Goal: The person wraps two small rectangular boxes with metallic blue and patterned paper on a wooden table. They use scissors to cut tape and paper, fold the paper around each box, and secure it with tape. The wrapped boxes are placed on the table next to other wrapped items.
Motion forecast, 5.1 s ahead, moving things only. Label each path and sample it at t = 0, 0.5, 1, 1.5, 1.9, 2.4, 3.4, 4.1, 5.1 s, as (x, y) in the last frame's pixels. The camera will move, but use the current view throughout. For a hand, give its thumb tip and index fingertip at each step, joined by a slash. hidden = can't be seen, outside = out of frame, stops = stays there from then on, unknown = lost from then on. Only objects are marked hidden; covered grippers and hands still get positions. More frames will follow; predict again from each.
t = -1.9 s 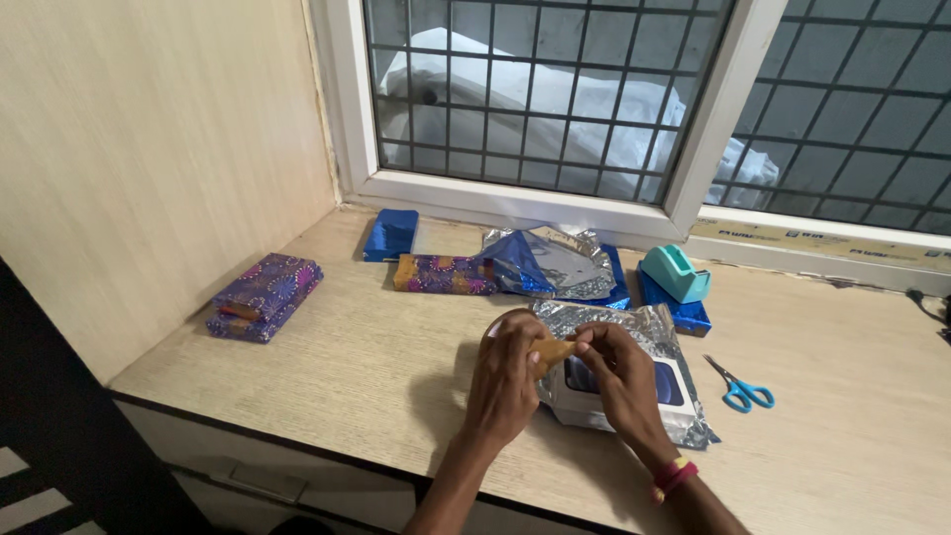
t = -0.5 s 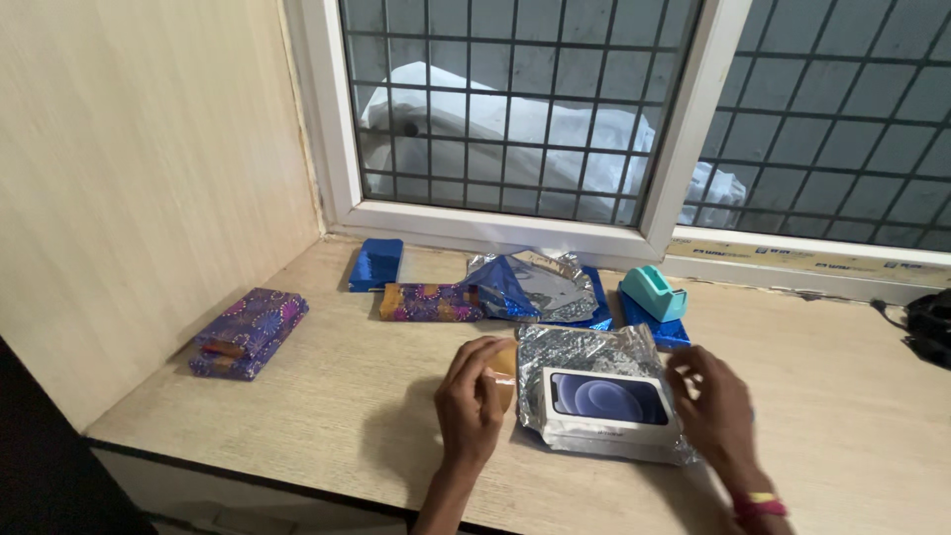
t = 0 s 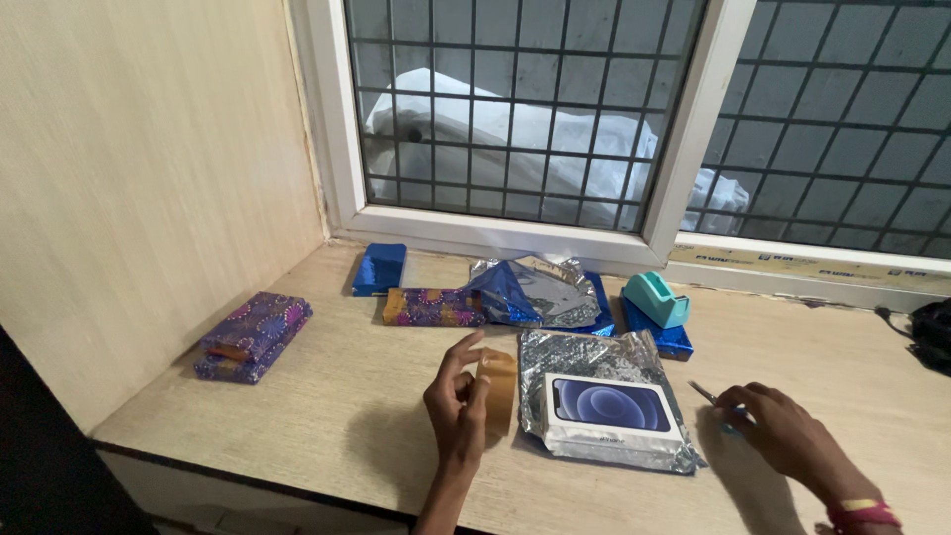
brown packing tape roll: (498, 391) (497, 399) (499, 405) (500, 404) (504, 409) (503, 408) (505, 412) stops
blue-handled scissors: (724, 409) (747, 418) (766, 416) (668, 391) (584, 397) (567, 394) (567, 393) (559, 394) (548, 388)
left hand: (485, 375)/(479, 336) (494, 370)/(466, 329) (495, 370)/(490, 345) (503, 372)/(502, 351) (498, 374)/(503, 354) (500, 378)/(505, 354) (502, 376)/(505, 358) (502, 368)/(503, 352) (507, 396)/(488, 347)
right hand: (730, 418)/(723, 411) (759, 430)/(750, 414) (784, 423)/(780, 424) (682, 412)/(658, 385) (592, 413)/(581, 390) (573, 409)/(556, 382) (582, 406)/(566, 388) (571, 409)/(553, 387) (566, 398)/(549, 389)

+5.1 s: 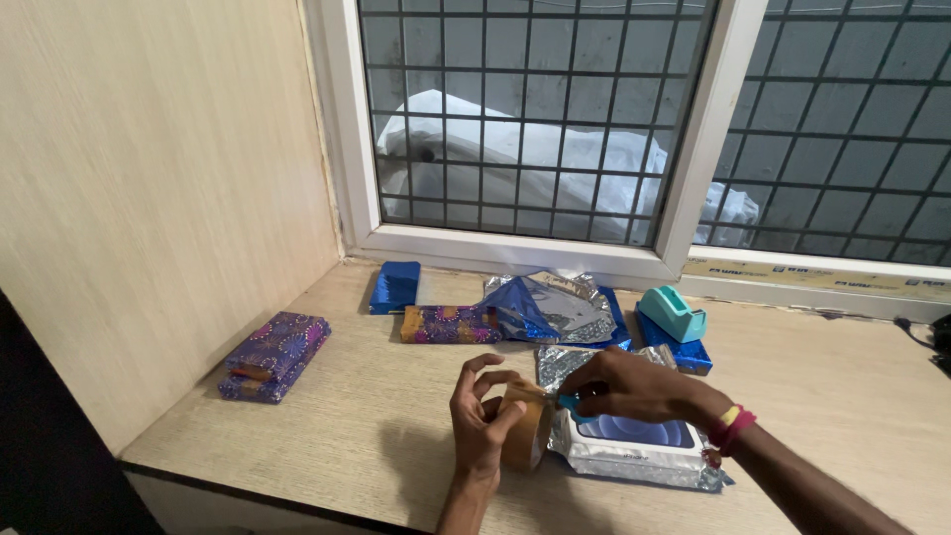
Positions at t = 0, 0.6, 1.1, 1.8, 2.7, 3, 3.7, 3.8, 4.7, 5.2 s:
brown packing tape roll: (523, 429) (522, 425) (488, 398) (476, 394) (486, 395) stops
blue-handled scissors: (562, 400) (581, 388) (582, 408) (562, 400) (565, 398) (563, 399) (581, 404) (574, 402) (541, 394) (542, 394)
small cut piece of brown tape: hidden (502, 349) (511, 348) (522, 393) (504, 403) (504, 407) hidden hidden hidden (505, 405)
left hand: (520, 408)/(501, 360) (519, 408)/(488, 348) (521, 405)/(511, 349) (524, 403)/(514, 361) (501, 413)/(491, 374) (508, 418)/(493, 370) (497, 402)/(496, 403) (496, 402)/(496, 402) (497, 405)/(498, 404) (495, 401)/(490, 383)
right hand: (579, 410)/(561, 401) (584, 400)/(578, 385) (583, 420)/(582, 391) (546, 406)/(555, 381) (549, 395)/(562, 382) (551, 399)/(559, 383) (576, 418)/(550, 372) (584, 415)/(549, 372) (546, 404)/(520, 394) (562, 399)/(533, 372)

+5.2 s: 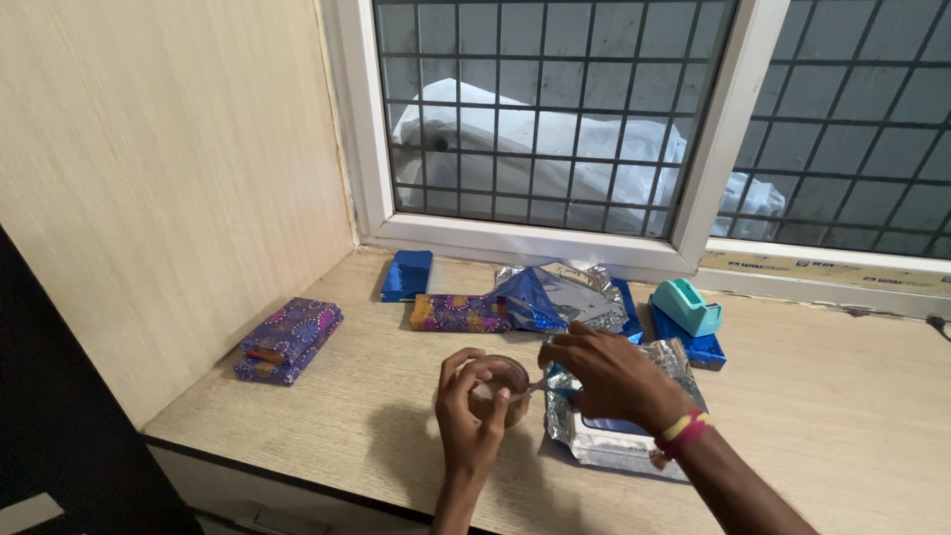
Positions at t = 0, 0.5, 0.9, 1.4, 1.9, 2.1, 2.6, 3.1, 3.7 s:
blue-handled scissors: (553, 385) (569, 473) (554, 516) (519, 489) (519, 489) (519, 489) (519, 489) (519, 489) hidden
silver-backed blue wrapping sheet: (660, 364) (660, 364) (660, 364) (660, 364) (660, 364) (660, 364) (660, 364) (622, 372) (624, 371)
small cut piece of brown tape: (517, 395) (518, 399) (521, 401) (521, 406) (547, 393) (554, 391) (639, 393) hidden hidden
left hand: (507, 391)/(502, 373) (518, 416)/(515, 375) (521, 422)/(522, 383) (511, 415)/(525, 379) (536, 431)/(551, 394) (542, 429)/(554, 392) (547, 442)/(562, 396) (566, 479)/(568, 435) (576, 480)/(570, 445)
right hand: (574, 391)/(545, 363) (586, 484)/(559, 450) outside/(551, 491) (541, 447)/(524, 452) (559, 395)/(560, 389) (563, 399)/(562, 396) (645, 401)/(643, 397) (626, 476)/(619, 411) (633, 453)/(631, 398)

